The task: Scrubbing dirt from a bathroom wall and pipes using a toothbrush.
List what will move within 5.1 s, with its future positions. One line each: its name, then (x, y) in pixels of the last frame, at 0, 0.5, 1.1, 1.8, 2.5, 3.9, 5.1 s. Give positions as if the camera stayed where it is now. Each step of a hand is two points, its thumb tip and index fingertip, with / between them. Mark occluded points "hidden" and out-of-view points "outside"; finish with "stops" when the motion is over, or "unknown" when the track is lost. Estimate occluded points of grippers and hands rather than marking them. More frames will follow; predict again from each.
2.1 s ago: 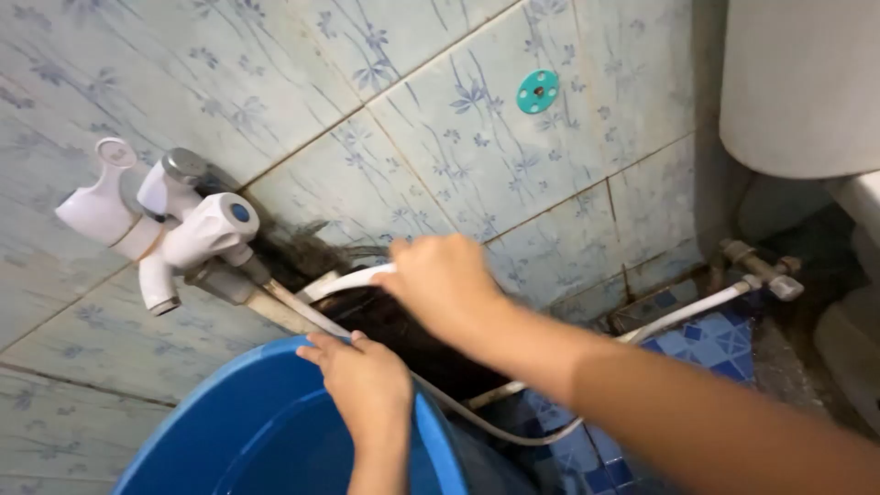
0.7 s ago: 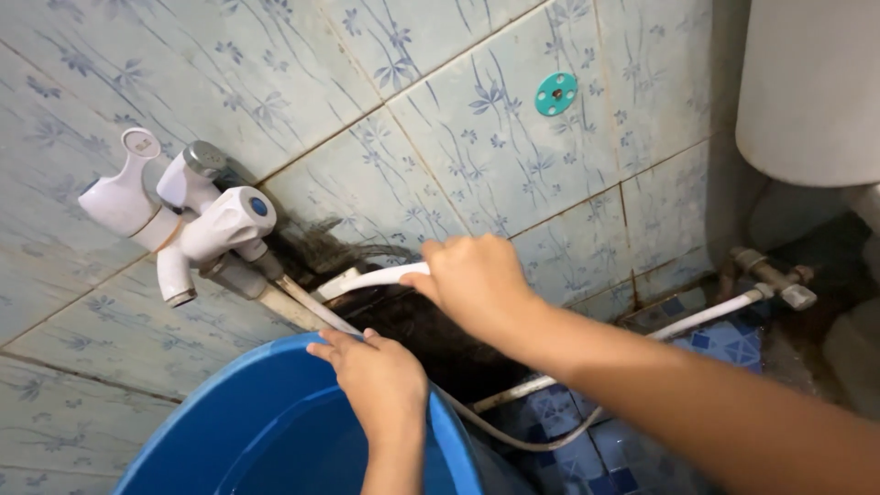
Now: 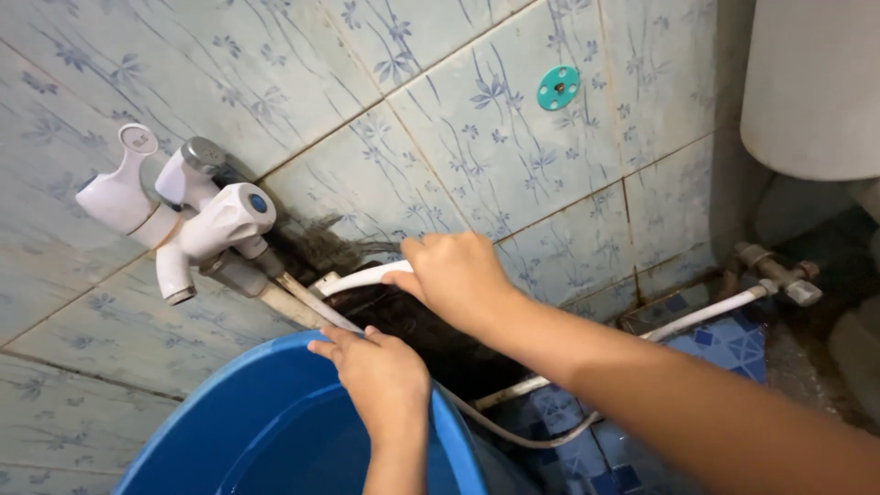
white toothbrush: (377, 275) (369, 277) (333, 289) (339, 288) (371, 286) (360, 304) (380, 244)
right hand: (387, 280)/(418, 264) (382, 284)/(414, 265) (353, 296)/(380, 277) (356, 293)/(387, 274) (386, 291)/(409, 279) (374, 316)/(408, 308) (412, 259)/(446, 247)

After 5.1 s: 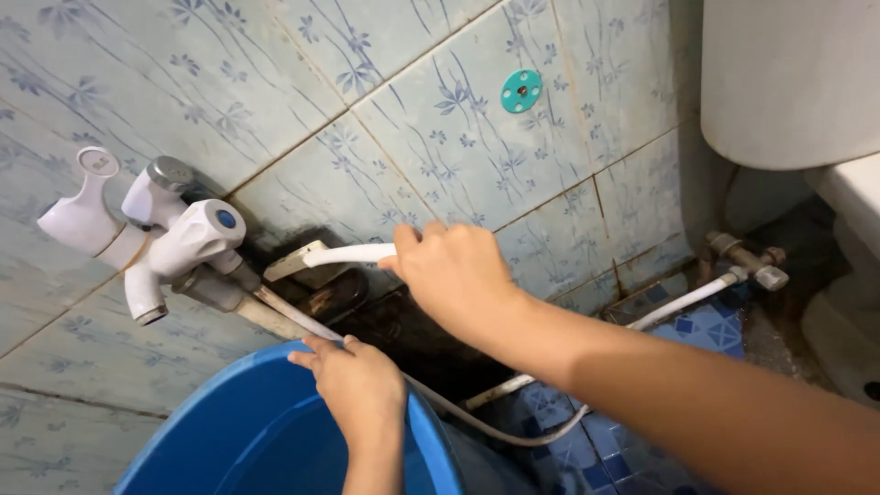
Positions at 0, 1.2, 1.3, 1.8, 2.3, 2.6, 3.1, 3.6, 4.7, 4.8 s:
white toothbrush: (349, 253) (346, 294) (346, 293) (436, 258) (466, 275) (439, 300) (444, 314) (448, 304) (458, 317) (456, 321)
left hand: (348, 338)/(301, 340) (346, 338)/(300, 339) (348, 336)/(301, 339) (355, 334)/(300, 333) (371, 324)/(316, 313) (381, 316)/(353, 302) (375, 300)/(333, 283) (375, 302)/(334, 284) (378, 306)/(344, 280) (378, 306)/(346, 282)
right hand: (383, 266)/(417, 253) (360, 303)/(387, 297) (364, 303)/(393, 293) (469, 261)/(498, 253) (498, 283)/(525, 273) (463, 308)/(490, 301) (462, 324)/(494, 320) (466, 312)/(496, 306) (482, 329)/(506, 328) (478, 332)/(503, 333)

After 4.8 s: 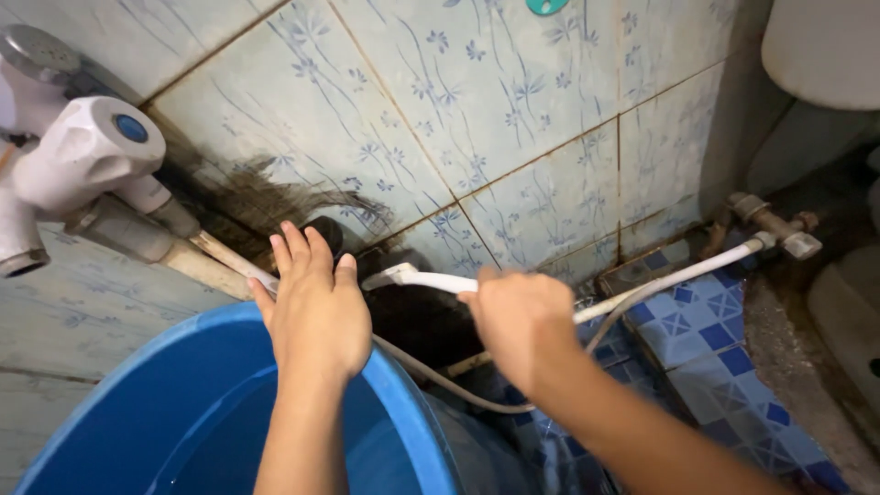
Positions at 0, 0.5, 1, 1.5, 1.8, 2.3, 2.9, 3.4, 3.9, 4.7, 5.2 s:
white toothbrush: (439, 281) (452, 284) (440, 269) (360, 300) (445, 273) (421, 326) (396, 331) (385, 308) (442, 329) (400, 325) (377, 320)
left hand: (345, 259)/(306, 228) (345, 265)/(308, 232) (344, 263)/(308, 228) (335, 259)/(303, 230) (339, 260)/(308, 230) (347, 262)/(322, 230) (350, 268)/(336, 230) (355, 264)/(343, 232) stops
right hand: (464, 295)/(494, 297) (470, 293)/(496, 305) (467, 284)/(496, 284) (398, 298)/(407, 300) (470, 286)/(502, 285) (442, 326)/(448, 330) (410, 332)/(427, 331) (407, 309)/(437, 304) (459, 337)/(477, 332) (420, 325)/(448, 327) (399, 325)/(426, 326)

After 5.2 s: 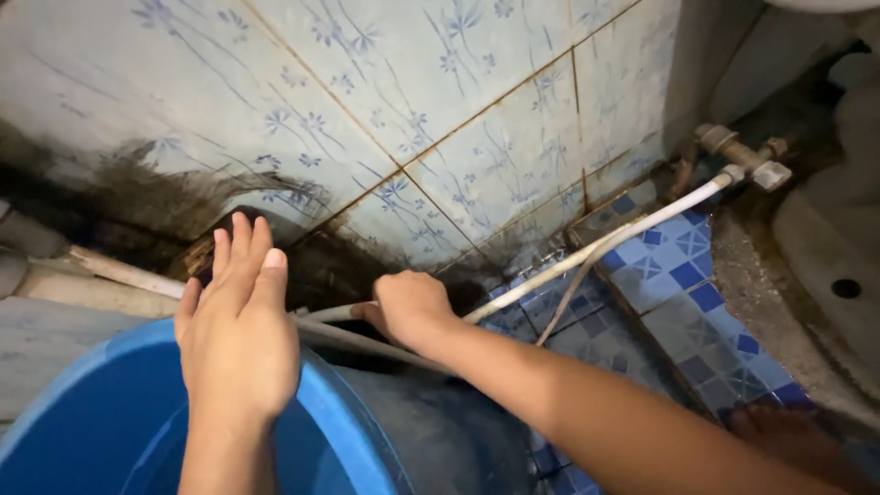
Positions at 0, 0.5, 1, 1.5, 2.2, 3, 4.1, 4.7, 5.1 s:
white toothbrush: (330, 313) (386, 316) (400, 321) (361, 310) (395, 299) (443, 307) (362, 299) (326, 293) (414, 316)
right hand: (356, 315)/(387, 311) (410, 315)/(437, 308) (419, 321)/(450, 316) (401, 318)/(408, 309) (428, 301)/(449, 294) (461, 311)/(485, 305) (392, 297)/(413, 294) (356, 295)/(379, 292) (433, 313)/(455, 305)

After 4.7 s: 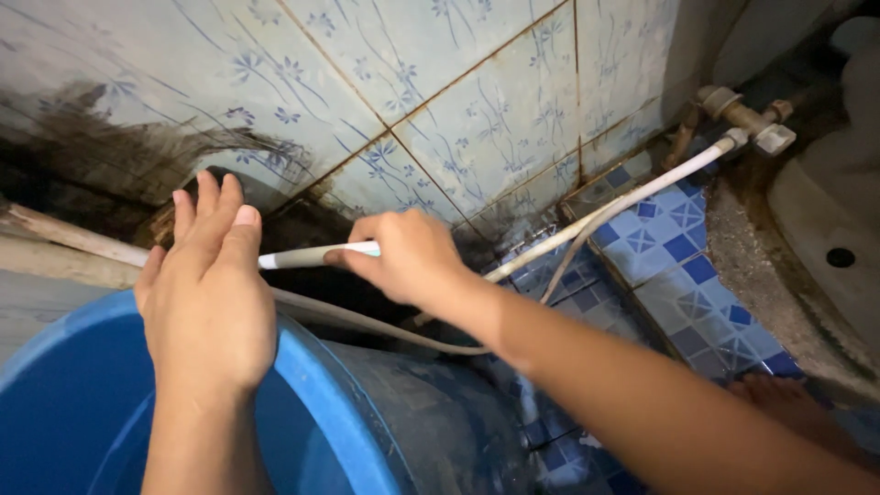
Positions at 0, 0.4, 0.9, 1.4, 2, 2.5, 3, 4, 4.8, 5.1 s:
white toothbrush: (300, 257) (397, 285) (318, 271) (434, 276) (398, 289) (299, 280) (427, 287) (342, 294) (354, 293) (435, 284)
right hand: (332, 259)/(358, 257) (416, 281)/(440, 274) (349, 271)/(376, 267) (447, 275)/(473, 266) (423, 284)/(447, 279) (324, 280)/(356, 272) (430, 288)/(448, 280) (354, 292)/(377, 287) (375, 288)/(397, 277) (442, 280)/(459, 270)

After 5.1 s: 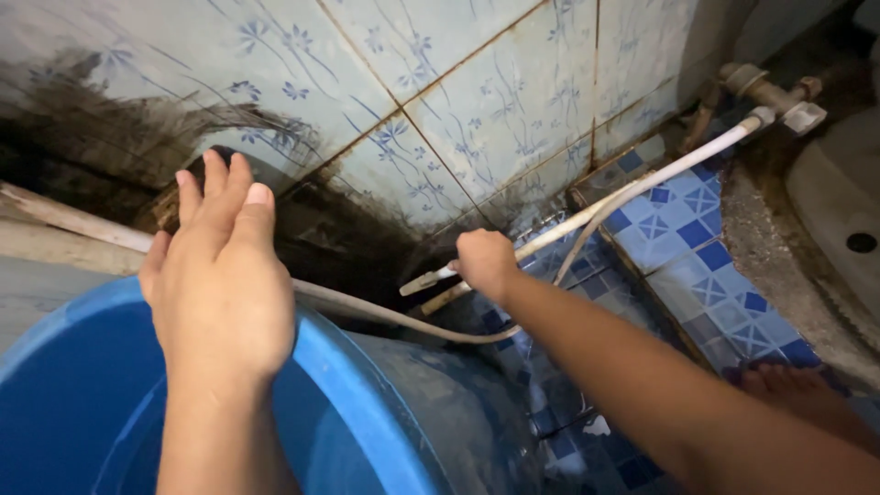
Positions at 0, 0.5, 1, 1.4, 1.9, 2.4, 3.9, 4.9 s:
white toothbrush: (443, 274) (421, 281) (384, 289) (437, 277) (406, 281) (386, 297) stops
right hand: (450, 270)/(468, 260) (439, 272)/(447, 270) (403, 287)/(419, 278) (445, 270)/(458, 253) (420, 272)/(435, 252) (400, 295)/(404, 275) (409, 293)/(411, 271) (408, 294)/(410, 270)

